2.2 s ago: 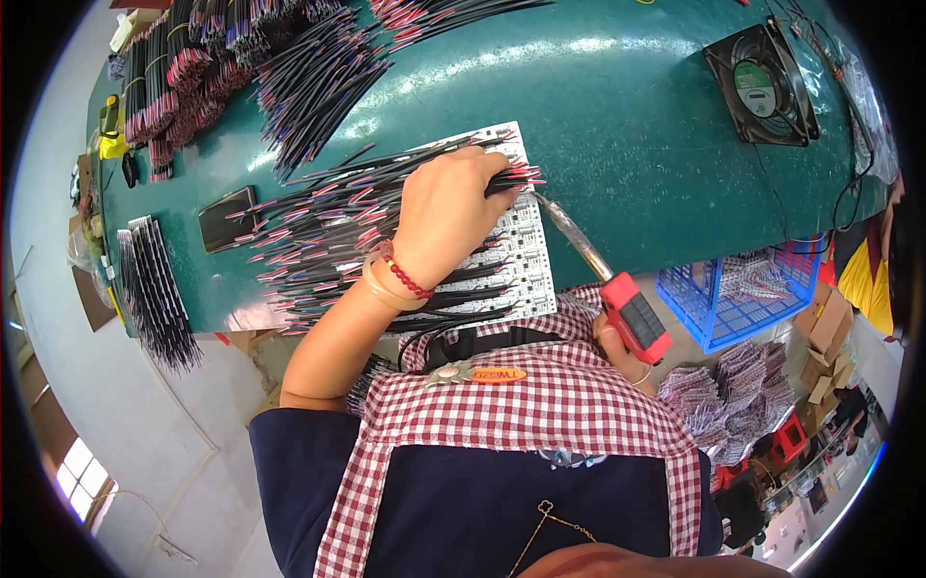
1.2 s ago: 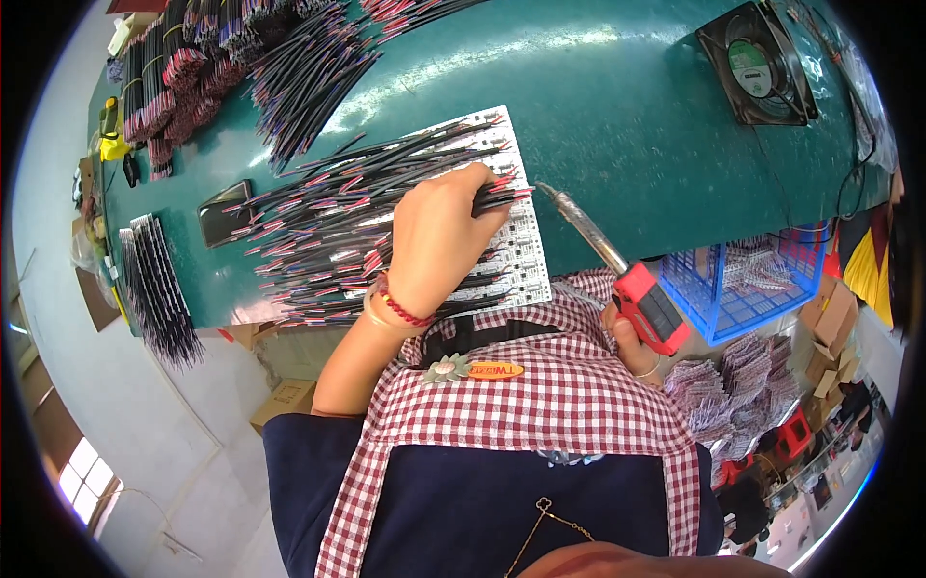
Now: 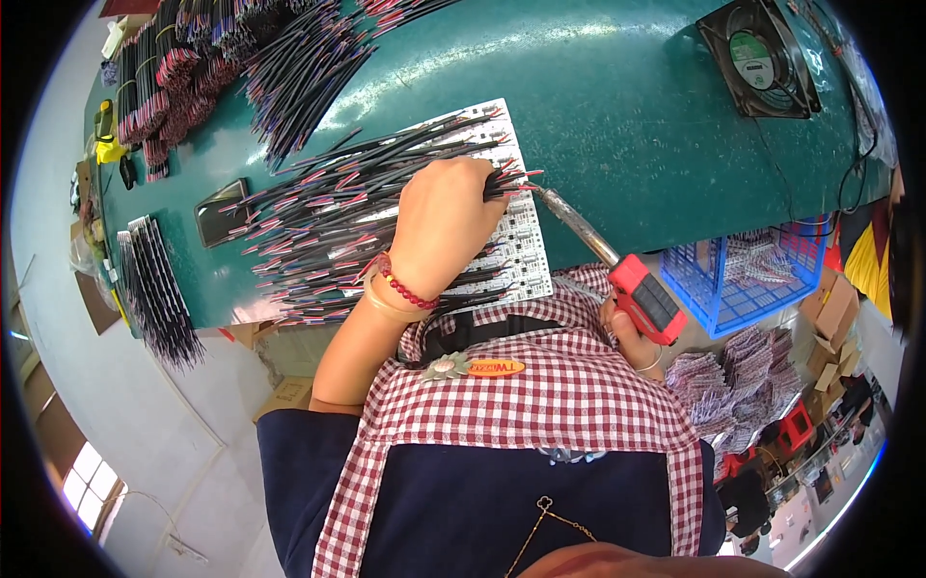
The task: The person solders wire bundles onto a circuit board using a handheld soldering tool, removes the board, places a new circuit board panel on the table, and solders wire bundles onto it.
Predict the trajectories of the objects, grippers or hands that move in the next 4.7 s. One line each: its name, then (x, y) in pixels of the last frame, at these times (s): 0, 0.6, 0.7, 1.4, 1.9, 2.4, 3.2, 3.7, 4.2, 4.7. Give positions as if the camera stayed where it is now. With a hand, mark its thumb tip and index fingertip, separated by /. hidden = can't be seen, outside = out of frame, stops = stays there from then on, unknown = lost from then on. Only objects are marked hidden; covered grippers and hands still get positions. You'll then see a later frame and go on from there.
red soldering gun: (629, 275) (642, 280) (641, 279) (641, 285) (628, 283) (630, 285) (624, 287) (638, 290) (653, 293) (631, 296)
small bunch of black wires: (501, 182) (503, 181) (506, 181) (508, 182) (507, 182) (506, 182) (511, 181) (512, 181) (391, 212) (506, 200)
left hand: (497, 199)/(480, 193) (497, 197)/(482, 192) (498, 197)/(482, 191) (503, 197)/(485, 185) (503, 195)/(486, 183) (504, 194)/(486, 183) (509, 193)/(489, 183) (510, 193)/(486, 185) (431, 175)/(417, 173) (515, 214)/(492, 209)
right hand: (604, 316)/(605, 312) (614, 321)/(613, 323) (612, 320)/(612, 321) (611, 326)/(610, 320) (605, 321)/(606, 315) (606, 325)/(607, 320) (601, 324)/(606, 317) (609, 327)/(610, 321) (627, 329)/(621, 322) (606, 335)/(608, 332)

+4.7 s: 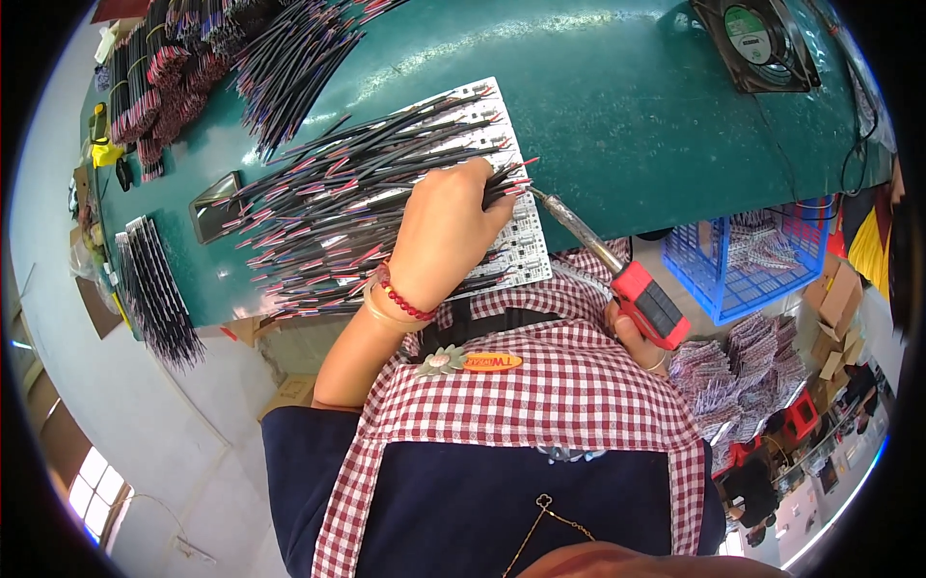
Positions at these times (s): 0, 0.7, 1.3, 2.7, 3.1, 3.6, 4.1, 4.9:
red soldering gun: (632, 282) (652, 281) (632, 284) (636, 290) (641, 292) (691, 242) (725, 228) (675, 232)
white circuit board panel with wires: (401, 202) (401, 202) (401, 202) (401, 202) (401, 202) (401, 202) (398, 202) (379, 180)
small bunch of black wires: (499, 184) (503, 184) (506, 184) (506, 187) (507, 187) (499, 192) (482, 189) (451, 185)
right hand: (608, 322)/(611, 319) (626, 321)/(621, 316) (607, 325)/(610, 317) (610, 330)/(612, 323) (614, 329)/(614, 323) (674, 301)/(654, 253) (708, 285)/(686, 241) (668, 297)/(646, 246)

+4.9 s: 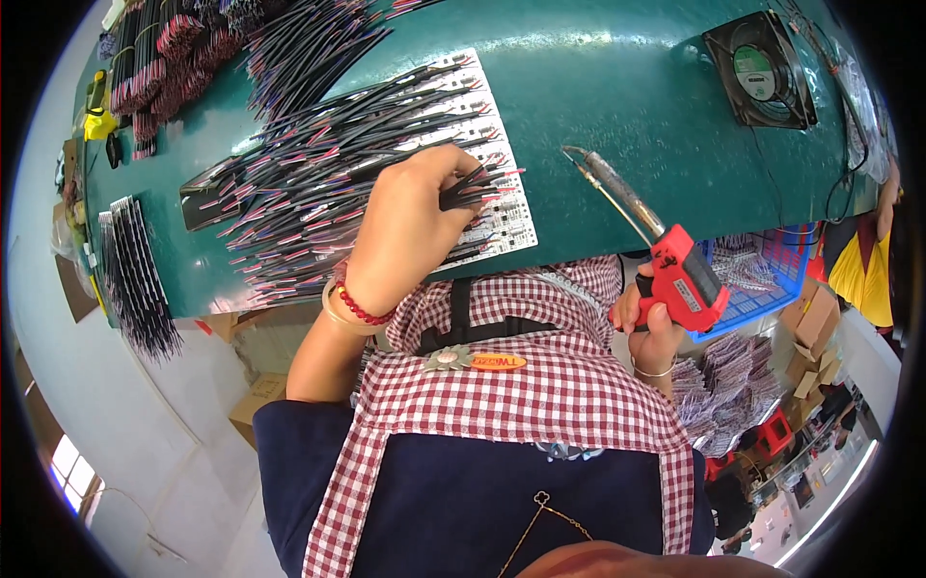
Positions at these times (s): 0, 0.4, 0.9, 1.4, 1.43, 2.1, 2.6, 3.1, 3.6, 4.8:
red soldering gun: (671, 249) (669, 247) (639, 257) (629, 264) (628, 264) (633, 268) (628, 272) (638, 275) (630, 280) (632, 283)
small bunch of black wires: (466, 188) (431, 249) (479, 182) (490, 177) (489, 177) (488, 175) (489, 174) (489, 179) (493, 178) (497, 179)
left hand: (474, 198)/(460, 179) (447, 228)/(435, 211) (487, 197)/(468, 189) (495, 191)/(477, 184) (495, 189)/(476, 181) (489, 187)/(471, 181) (490, 185)/(469, 181) (492, 190)/(471, 182) stops
right hand: (663, 308)/(642, 261) (662, 303)/(638, 260) (632, 310)/(613, 273) (615, 314)/(607, 305) (611, 316)/(606, 309) (621, 320)/(610, 318) (609, 322)/(606, 317) (621, 325)/(610, 321) (610, 329)/(602, 326) (612, 331)/(607, 332)

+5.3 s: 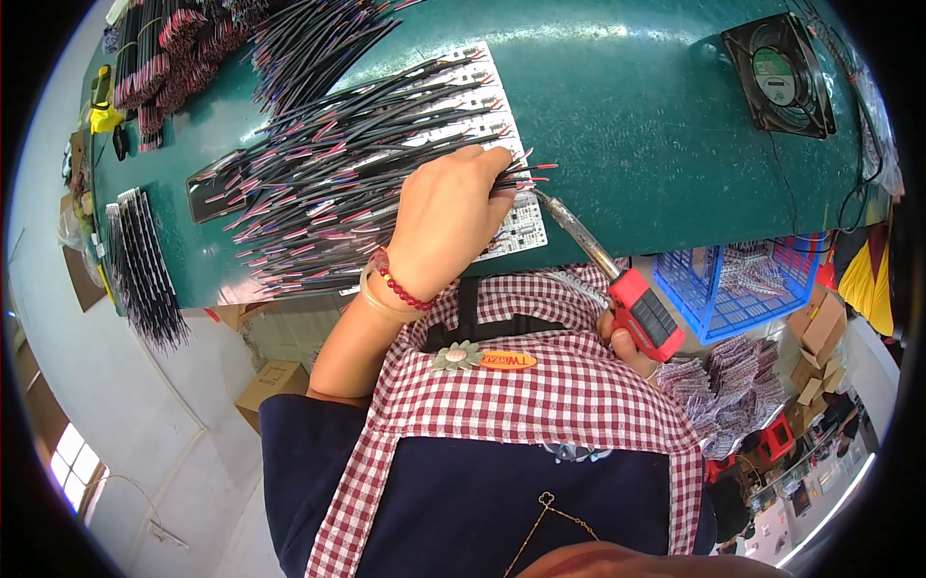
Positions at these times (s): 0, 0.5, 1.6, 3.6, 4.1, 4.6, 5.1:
red soldering gun: (628, 289) (643, 291) (649, 288) (639, 298) (650, 306) (629, 299) (649, 300)
small bunch of black wires: (511, 178) (508, 179) (495, 195) (509, 192) stops
left hand: (506, 190)/(492, 177) (498, 187)/(486, 173) (504, 213)/(481, 210) (510, 208)/(487, 210) stops
right hand: (607, 329)/(606, 324) (619, 339)/(612, 329) (632, 337)/(619, 326) (621, 345)/(616, 333) (629, 348)/(618, 335) (605, 341)/(608, 333) (631, 350)/(618, 329)

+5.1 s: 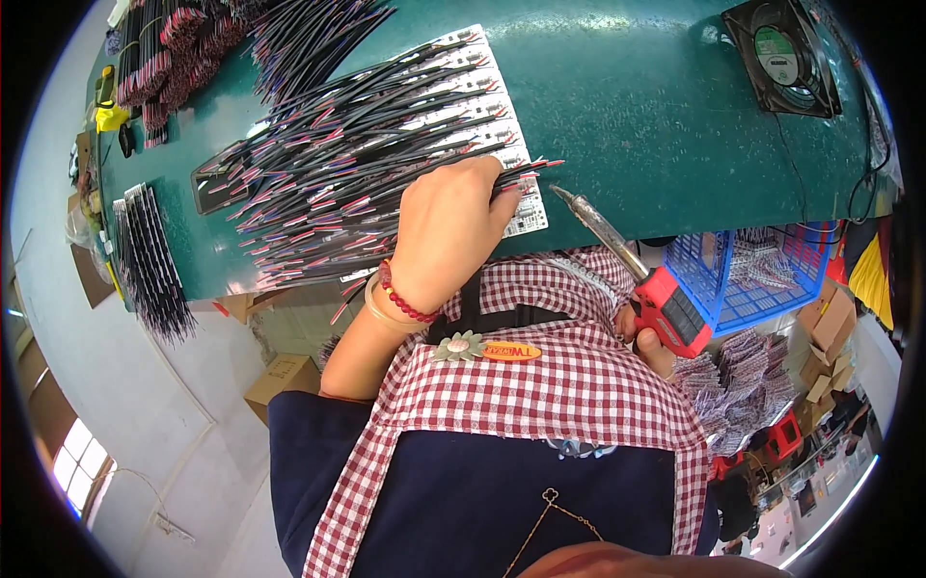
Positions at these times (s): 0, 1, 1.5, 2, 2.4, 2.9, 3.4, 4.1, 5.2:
red soldering gun: (657, 288) (635, 290) (658, 302) (669, 302) (648, 304) (642, 301) (640, 301) (639, 295) (644, 309)
small bunch of black wires: (509, 175) (517, 180) (519, 181) (480, 203) (506, 211) (505, 203) (514, 206) stops
left hand: (514, 193)/(488, 195) (519, 192)/(497, 188) (517, 192)/(494, 187) (491, 206)/(484, 194) (505, 222)/(494, 208) (506, 225)/(492, 215) (514, 218)/(497, 211) (511, 210)/(496, 205) (515, 217)/(502, 206)
right hand: (638, 339)/(625, 318) (615, 331)/(619, 315) (638, 344)/(630, 322) (647, 344)/(637, 315) (626, 345)/(624, 327) (619, 341)/(616, 330) stops

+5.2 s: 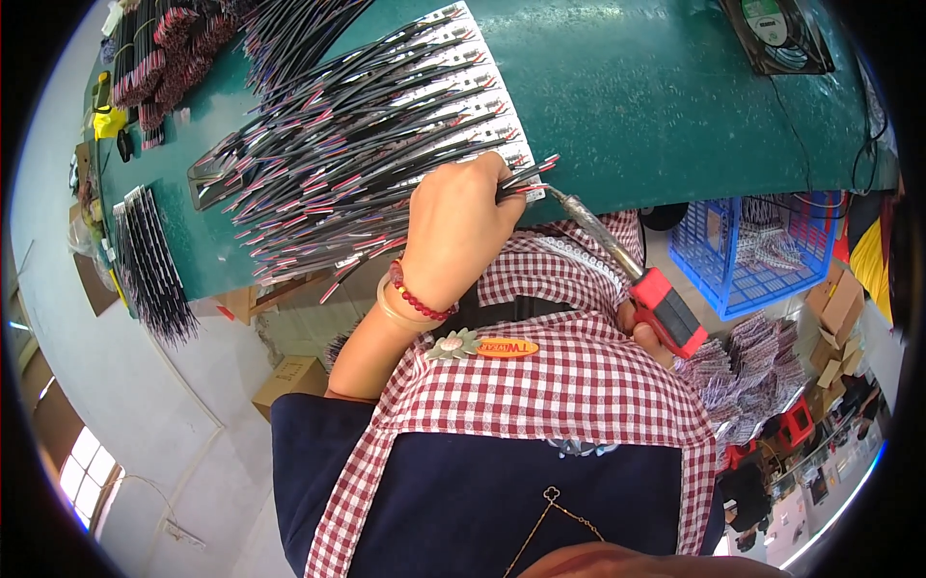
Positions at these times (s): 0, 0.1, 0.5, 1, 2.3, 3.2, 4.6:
red soldering gun: (651, 289) (655, 290) (642, 286) (642, 289) (675, 287) (718, 265) (779, 187)
white circuit board panel with wires: (389, 139) (389, 139) (389, 139) (389, 139) (389, 139) (389, 139) (93, 313)
small bunch of black wires: (514, 181) (513, 181) (513, 180) (514, 180) (518, 179) outside hidden
left hand: (512, 196)/(498, 185) (512, 192)/(497, 183) (518, 194)/(500, 185) (524, 191)/(504, 182) (524, 189)/(503, 182) outside (52, 370)/(34, 350)
right hand: (625, 321)/(630, 310) (627, 322)/(632, 308) (618, 326)/(625, 315) (621, 328)/(626, 319) (651, 327)/(642, 313) (700, 304)/(686, 246) (762, 217)/(743, 166)

